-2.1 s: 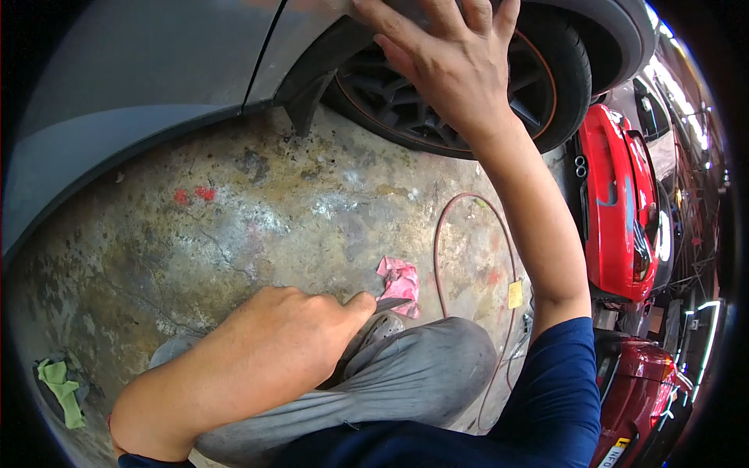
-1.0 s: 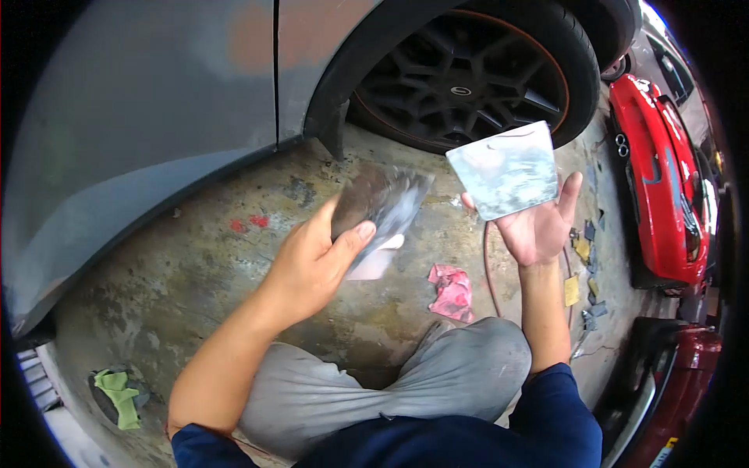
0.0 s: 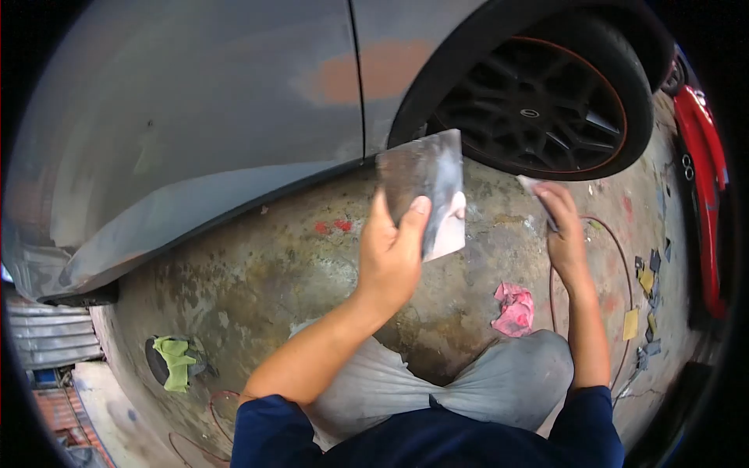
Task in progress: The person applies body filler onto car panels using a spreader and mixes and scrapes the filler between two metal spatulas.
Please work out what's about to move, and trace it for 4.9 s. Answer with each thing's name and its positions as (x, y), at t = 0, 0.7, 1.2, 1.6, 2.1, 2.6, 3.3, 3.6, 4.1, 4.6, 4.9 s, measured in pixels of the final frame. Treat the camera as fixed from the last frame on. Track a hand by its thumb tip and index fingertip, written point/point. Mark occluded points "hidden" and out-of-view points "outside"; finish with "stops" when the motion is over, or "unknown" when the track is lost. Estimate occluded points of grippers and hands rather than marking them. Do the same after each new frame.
dark stained metal spatula plate: (423, 195) (424, 175) (423, 190) (393, 181) (408, 183) (448, 257) (361, 342) (320, 376) hidden hidden hidden
silver metal filler spreader: (540, 202) (491, 244) (524, 212) (513, 210) (486, 219) (590, 233) hidden (417, 181) (328, 129) (336, 113) (333, 123)
left hand: (428, 201)/(425, 179) (420, 191)/(411, 169) (408, 190)/(403, 165) (401, 190)/(382, 165) (413, 205)/(393, 174) (450, 256)/(441, 249) (386, 363)/(389, 340) (321, 373)/(324, 351) (284, 358)/(289, 349) stops
right hand: (543, 221)/(534, 191) (492, 273)/(481, 252) (526, 233)/(513, 204) (514, 234)/(501, 207) (484, 263)/(459, 243) (612, 237)/(589, 222) unknown

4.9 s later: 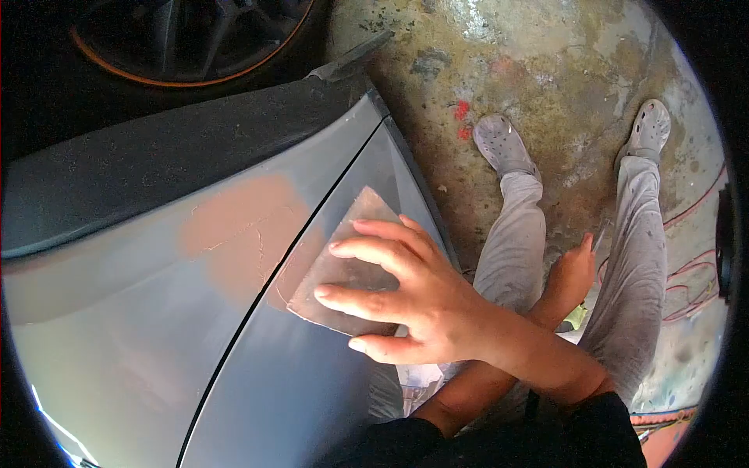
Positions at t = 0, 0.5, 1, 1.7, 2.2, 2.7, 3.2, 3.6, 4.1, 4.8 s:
dark stained metal spatula plate: hidden hidden hidden hidden hidden hidden (600, 228) (610, 215) (620, 204) (595, 207)
silver metal filler spreader: (349, 266) (324, 266) (324, 268) (326, 263) (343, 258) (357, 252) (388, 266) (674, 254) (677, 239) (356, 308)
left hand: (598, 258)/(590, 235) (595, 258)/(588, 237) (592, 260)/(585, 240) (589, 256)/(583, 237) (593, 256)/(586, 235) (595, 257)/(587, 237) (595, 247)/(583, 229) (604, 213)/(592, 192) (619, 221)/(599, 194) (599, 224)/(587, 212)
right hand: (363, 343)/(325, 301) (336, 344)/(296, 309) (340, 350)/(296, 316) (343, 343)/(302, 300) (358, 333)/(320, 281) (370, 323)/(337, 278) (395, 330)/(366, 285) (660, 312)/(666, 241) (667, 282)/(672, 236) (375, 387)/(328, 343)

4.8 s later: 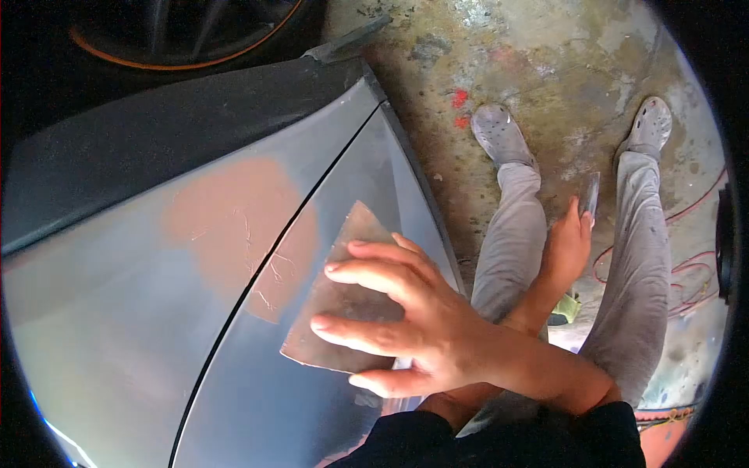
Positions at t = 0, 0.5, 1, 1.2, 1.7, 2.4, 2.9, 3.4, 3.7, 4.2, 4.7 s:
dark stained metal spatula plate: (590, 199) (587, 201) (592, 199) (592, 199) (594, 199) (595, 197) (594, 198) (595, 199) (588, 195) (616, 253) hidden
silver metal filler spreader: (344, 294) (347, 260) (325, 266) (309, 265) (319, 264) (315, 247) (337, 237) (356, 243) (506, 260) hidden hidden
left hand: (593, 217)/(582, 204) (584, 216)/(572, 199) (587, 216)/(575, 199) (586, 216)/(575, 199) (586, 218)/(573, 201) (587, 219)/(573, 200) (590, 217)/(577, 200) (591, 217)/(578, 200) (583, 211)/(567, 193) (609, 257)/(595, 222) unknown
right hand: (364, 374)/(315, 328) (358, 334)/(321, 291) (336, 352)/(292, 305) (318, 352)/(268, 313) (326, 344)/(281, 309) (325, 334)/(282, 284) (350, 315)/(317, 248) (372, 310)/(334, 256) (545, 355)/(494, 228) unknown

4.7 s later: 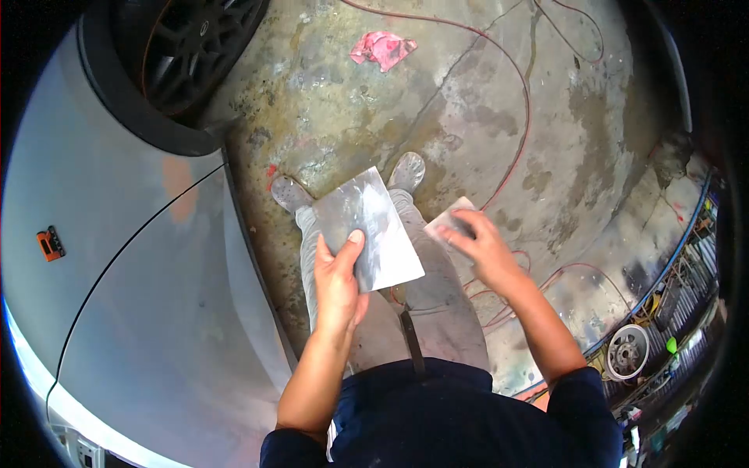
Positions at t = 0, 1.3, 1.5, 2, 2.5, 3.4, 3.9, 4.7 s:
dark stained metal spatula plate: (367, 230) (342, 294) (336, 293) (332, 292) (330, 292) (406, 442) outside outside
silver metal filler spreader: (453, 225) (219, 235) (196, 216) (189, 210) (208, 192) (514, 461) outside outside
left hand: (357, 232)/(347, 211) (335, 290)/(333, 279) (330, 290)/(329, 280) (325, 290)/(325, 278) (324, 289)/(326, 281) (395, 458)/(384, 421) outside outside
right hand: (465, 248)/(442, 231) (234, 241)/(219, 229) (214, 218)/(198, 210) (206, 216)/(191, 206) (224, 197)/(209, 189) outside/(506, 445) outside outside

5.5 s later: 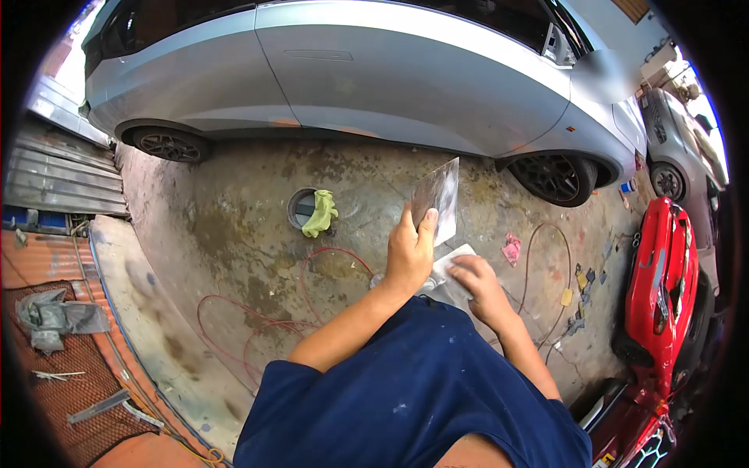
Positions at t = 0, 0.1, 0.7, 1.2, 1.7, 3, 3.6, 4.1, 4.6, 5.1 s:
dark stained metal spatula plate: (437, 202) (432, 206) (462, 257) (435, 241) (444, 251) (460, 271) (571, 365) (550, 357) (487, 402) (387, 449)
silver metal filler spreader: (455, 266) (476, 259) (515, 244) (476, 287) (501, 249) (504, 321) (559, 396) (556, 407) (498, 433) (448, 458)
left hand: (432, 213)/(426, 203) (428, 210)/(423, 202) (454, 247)/(457, 232) (431, 238)/(433, 224) (438, 252)/(434, 238) (453, 263)/(448, 246) (573, 368)/(574, 350) (546, 358)/(544, 342) (476, 413)/(474, 396) (380, 457)/(376, 441)
right hand: (460, 289)/(450, 271) (470, 282)/(468, 261) (507, 264)/(512, 234) (470, 305)/(475, 283) (501, 271)/(490, 248) (498, 341)/(505, 318) (551, 407)/(565, 394) (552, 417)/(564, 396) (502, 434)/(494, 435) (452, 462)/(451, 454)

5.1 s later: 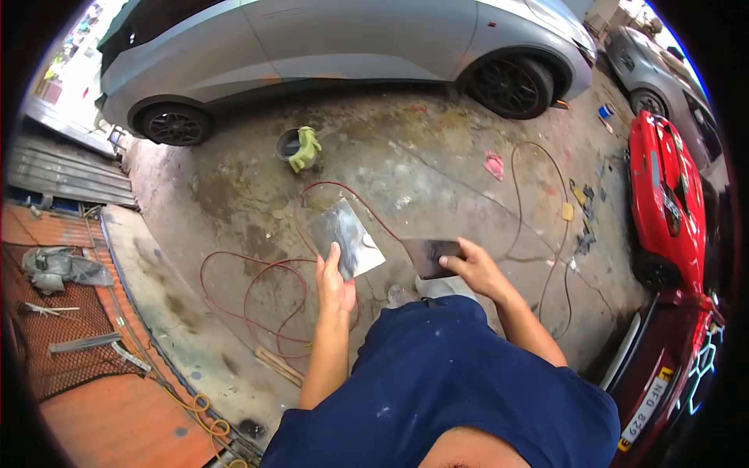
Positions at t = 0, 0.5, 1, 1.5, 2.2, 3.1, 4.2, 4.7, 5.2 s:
dark stained metal spatula plate: (346, 240) (463, 281) (543, 327) (568, 372) (581, 369) (570, 390) (574, 393) (572, 411) (581, 380)
silver metal filler spreader: (434, 257) (497, 234) (549, 337) (594, 376) (563, 410) (542, 417) (567, 417) (567, 423) (498, 459)
left hand: (334, 243)/(333, 235) (454, 273)/(462, 265) (542, 321)/(542, 313) (576, 366)/(575, 356) (577, 369)/(587, 356) (589, 376)/(585, 372) (575, 389)/(579, 378) (577, 407)/(580, 400) (587, 378)/(593, 363)
right hand: (442, 264)/(437, 251) (506, 216)/(509, 196) (559, 330)/(570, 316) (594, 373)/(615, 359) (576, 409)/(579, 392) (553, 417)/(561, 391) (553, 421)/(567, 419) (569, 429)/(571, 421) (490, 459)/(493, 456)

